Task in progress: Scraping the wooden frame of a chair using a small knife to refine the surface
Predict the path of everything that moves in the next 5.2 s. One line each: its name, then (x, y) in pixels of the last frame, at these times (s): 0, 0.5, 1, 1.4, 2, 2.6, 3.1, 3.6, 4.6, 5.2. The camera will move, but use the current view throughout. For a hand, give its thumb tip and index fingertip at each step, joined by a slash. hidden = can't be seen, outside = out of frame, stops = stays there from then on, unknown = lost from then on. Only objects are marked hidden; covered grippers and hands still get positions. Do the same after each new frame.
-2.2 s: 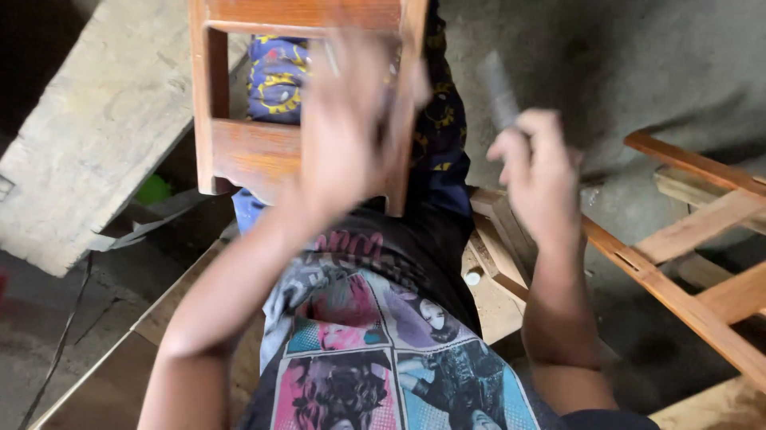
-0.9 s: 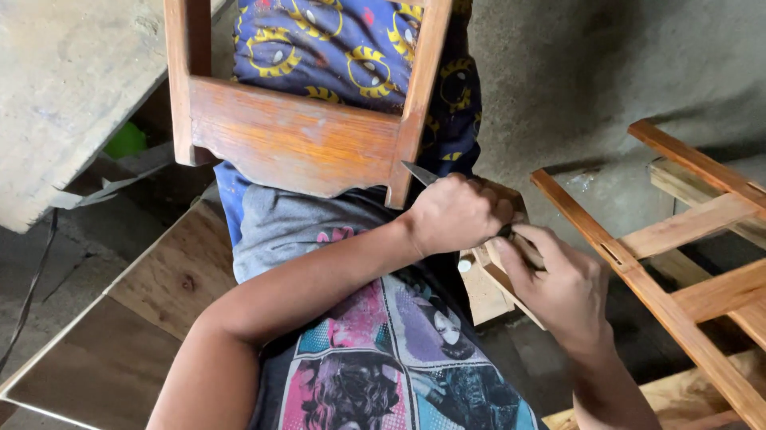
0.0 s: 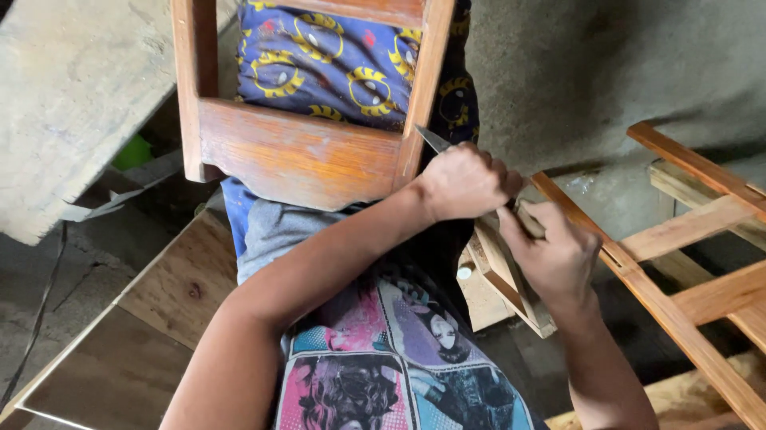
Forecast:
small knife with wooden handle: (493, 189) (489, 208) (501, 211) (530, 171) (514, 141) (522, 153) (524, 149) (524, 143) stops
left hand: (505, 186)/(495, 189) (506, 210)/(495, 204) (511, 202)/(508, 199) (514, 167)/(513, 165) (526, 149)/(499, 143) (536, 158)/(509, 150) (541, 151)/(513, 145) stops
right hand: (502, 210)/(526, 212) (504, 226)/(527, 227) (508, 232)/(531, 211) (674, 188)/(623, 196) (685, 136)/(638, 180) (672, 140)/(644, 188) (694, 129)/(656, 174) (675, 124)/(652, 174) (667, 123)/(646, 174) (678, 125)/(650, 173)

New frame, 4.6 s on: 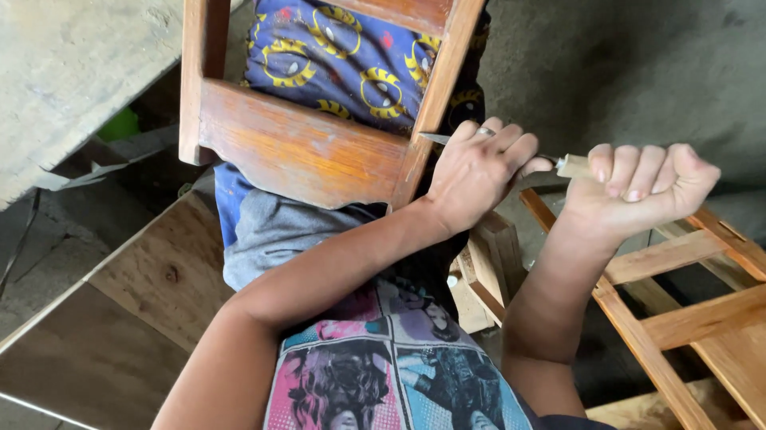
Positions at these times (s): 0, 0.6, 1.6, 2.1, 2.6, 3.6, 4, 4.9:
small knife with wooden handle: (535, 158) (538, 162) (568, 167) (555, 173) (562, 170) (563, 175) (561, 176) (555, 163)
left hand: (547, 166)/(521, 158) (551, 168)/(524, 159) (582, 183)/(543, 176) (572, 184)/(534, 177) (573, 176)/(537, 170) (576, 179)/(542, 173) (574, 186)/(540, 178) (569, 168)/(545, 159)
right hand: (676, 157)/(649, 204) (686, 160)/(653, 204) (710, 167)/(683, 208) (698, 170)/(673, 210) (709, 168)/(677, 211) (709, 175)/(675, 213) (695, 177)/(671, 214) (676, 157)/(650, 194)

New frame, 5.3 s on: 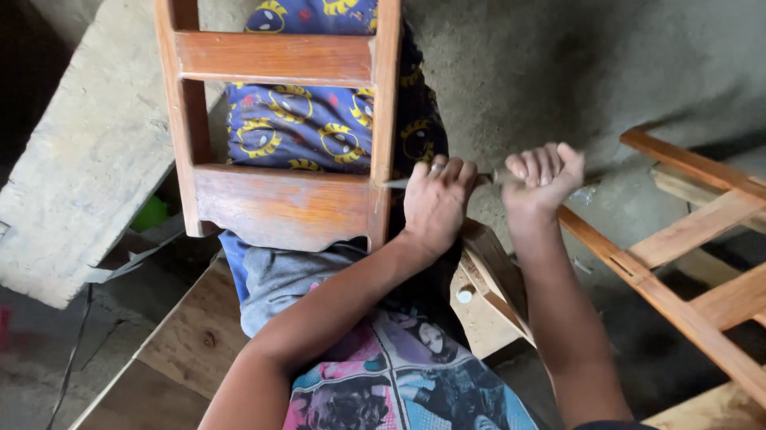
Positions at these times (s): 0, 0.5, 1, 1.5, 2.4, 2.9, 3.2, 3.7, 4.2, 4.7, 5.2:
small knife with wooden handle: (478, 179) (482, 165) (470, 192) (468, 185) (457, 221) (461, 205) (461, 197) (457, 195) (457, 184) (459, 196) (439, 220)
left hand: (475, 178)/(473, 171) (492, 174)/(471, 171) (479, 192)/(459, 187) (475, 192)/(458, 186) (462, 221)/(447, 213) (466, 209)/(448, 203) (468, 202)/(453, 195) (465, 195)/(448, 187) (460, 193)/(446, 187) (460, 197)/(446, 192) (445, 228)/(430, 220)
right hand: (563, 140)/(557, 171) (598, 140)/(583, 179) (604, 175)/(580, 211) (595, 175)/(577, 211) (592, 245)/(557, 263) (607, 219)/(564, 245) (587, 188)/(570, 226) (582, 184)/(560, 218) (579, 171)/(558, 206) (584, 183)/(562, 215) (549, 237)/(543, 261)

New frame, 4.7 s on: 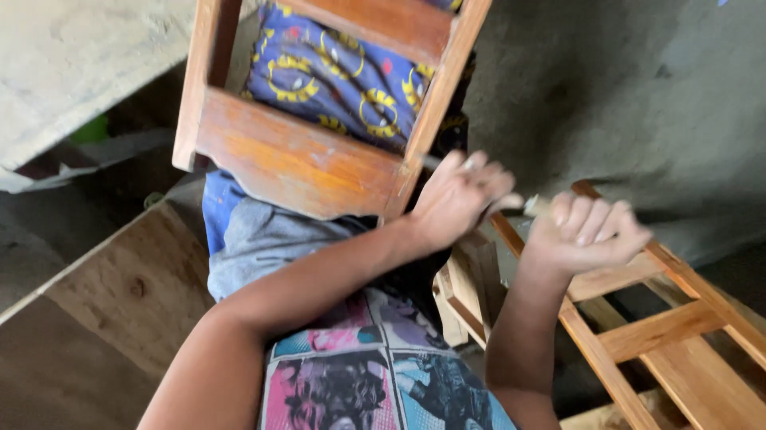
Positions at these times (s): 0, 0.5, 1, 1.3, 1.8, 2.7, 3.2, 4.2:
small knife with wooden handle: (511, 198) (496, 216) (495, 252) (558, 247) (455, 246) (461, 247) (473, 235) (471, 232)
left hand: (521, 199)/(500, 190) (508, 226)/(488, 214) (459, 273)/(490, 249) (455, 153)/(480, 129) (444, 259)/(438, 236) (496, 263)/(467, 248) (503, 236)/(480, 234) (494, 231)/(470, 238)
right hand: (637, 217)/(603, 240) (604, 258)/(587, 277) (513, 285)/(502, 273) (570, 270)/(519, 272) (469, 280)/(460, 257) (474, 271)/(465, 282) (483, 258)/(481, 276) (479, 259)/(478, 266)

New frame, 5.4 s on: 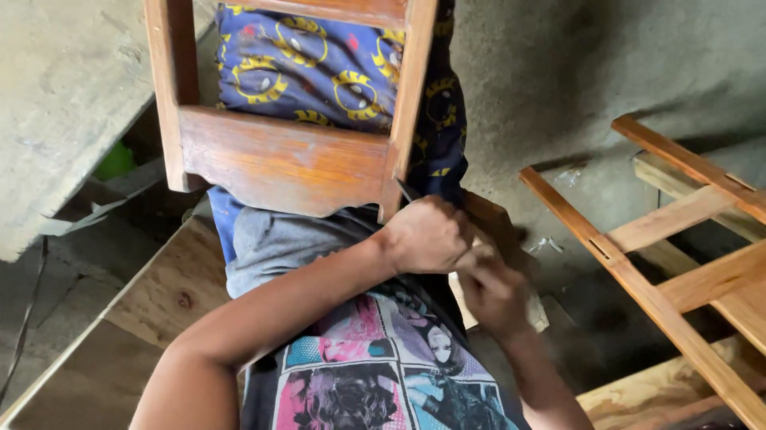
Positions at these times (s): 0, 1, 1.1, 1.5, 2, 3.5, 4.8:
small knife with wooden handle: (452, 238) (462, 210) (472, 206) (469, 199) (453, 215) (462, 179) (461, 194)
left hand: (481, 255)/(460, 240) (464, 212)/(460, 214) (465, 204)/(463, 206) (463, 201)/(467, 204) (447, 212)/(451, 212) (448, 190)/(456, 185) (449, 193)/(456, 200)
right hand: (459, 264)/(458, 272) (487, 234)/(482, 229) (488, 225)/(484, 219) (491, 230)/(489, 218) (479, 239)/(481, 234) (485, 210)/(471, 194) (485, 222)/(482, 214)

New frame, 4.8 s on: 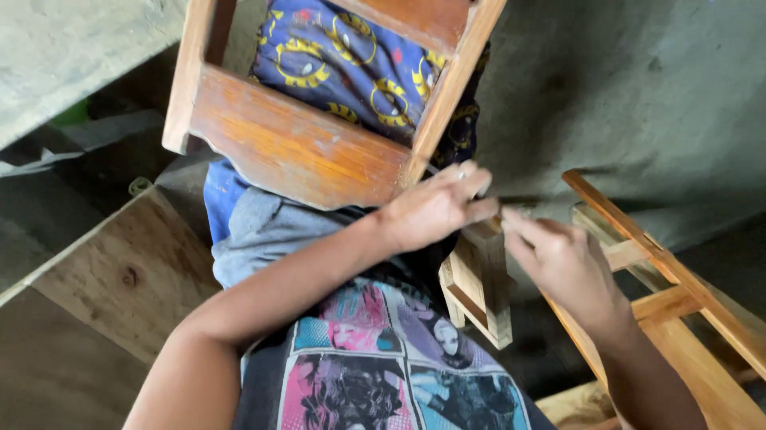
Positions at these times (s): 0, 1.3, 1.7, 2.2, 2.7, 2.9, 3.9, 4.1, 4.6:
small knife with wooden handle: (491, 208) (486, 203) (487, 203) (482, 215) (479, 221) (482, 210) (483, 213) (483, 211) (481, 229)
left hand: (482, 205)/(487, 212) (476, 200)/(486, 207) (480, 194)/(488, 203) (470, 202)/(482, 213) (472, 211)/(486, 216) (470, 205)/(489, 211) (474, 207)/(482, 214) (474, 207)/(487, 214) (472, 221)/(485, 225)
right hand: (508, 236)/(504, 229) (502, 231)/(499, 225) (505, 226)/(499, 213) (505, 229)/(493, 219) (499, 241)/(492, 229) (501, 236)/(492, 224) (498, 235)/(492, 221) (500, 237)/(493, 225) (500, 245)/(493, 234)

